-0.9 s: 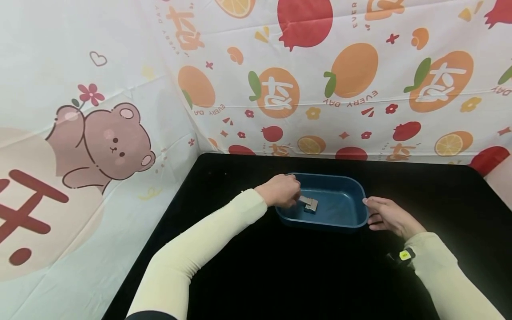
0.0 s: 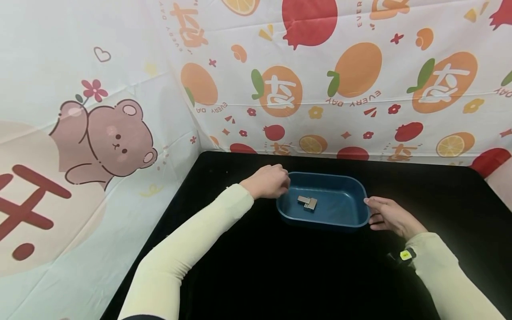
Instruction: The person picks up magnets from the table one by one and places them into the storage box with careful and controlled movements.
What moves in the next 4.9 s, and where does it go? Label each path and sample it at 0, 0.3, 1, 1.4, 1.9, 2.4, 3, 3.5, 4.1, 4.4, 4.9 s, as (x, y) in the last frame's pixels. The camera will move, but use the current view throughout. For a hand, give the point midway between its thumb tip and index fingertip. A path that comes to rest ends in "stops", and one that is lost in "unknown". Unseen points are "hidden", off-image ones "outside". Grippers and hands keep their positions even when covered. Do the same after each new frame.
left hand: (274, 191) (263, 186) (233, 189) (225, 194) (224, 202) (221, 210) stops

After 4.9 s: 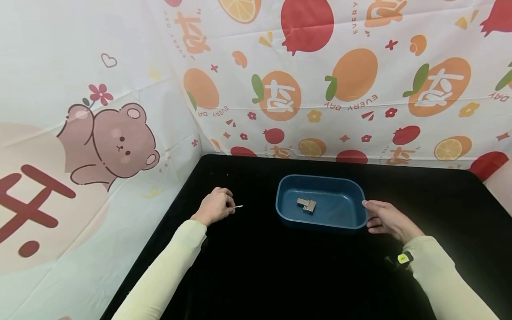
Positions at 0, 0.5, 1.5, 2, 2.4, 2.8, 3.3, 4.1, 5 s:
small silver bar magnet: (238, 207) (240, 200) (253, 188) (262, 184) (269, 182) (275, 182) (284, 186) (309, 187) (324, 193)
left hand: (221, 210) (222, 202) (235, 189) (245, 185) (252, 183) (259, 183) (270, 185) (296, 184) (312, 191)

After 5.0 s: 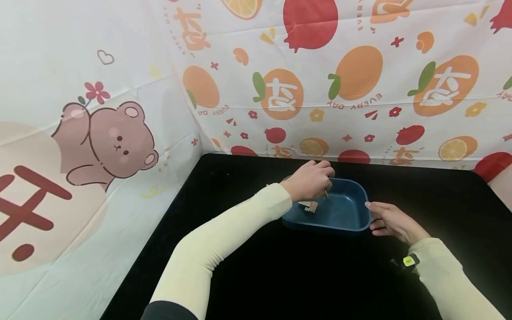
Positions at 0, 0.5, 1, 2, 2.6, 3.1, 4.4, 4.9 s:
left hand: (315, 192) (316, 198) (317, 201) (295, 188) (280, 186) (258, 193) (252, 211) (251, 210)

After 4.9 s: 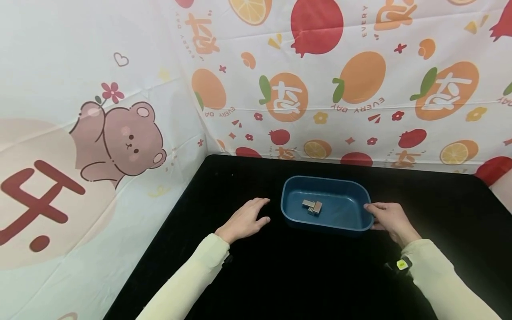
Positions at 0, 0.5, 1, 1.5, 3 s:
blue plastic storage box: (327, 205) (327, 205) (327, 197) (325, 185) (316, 171)
right hand: (353, 207) (353, 207) (354, 200) (349, 187) (337, 169)

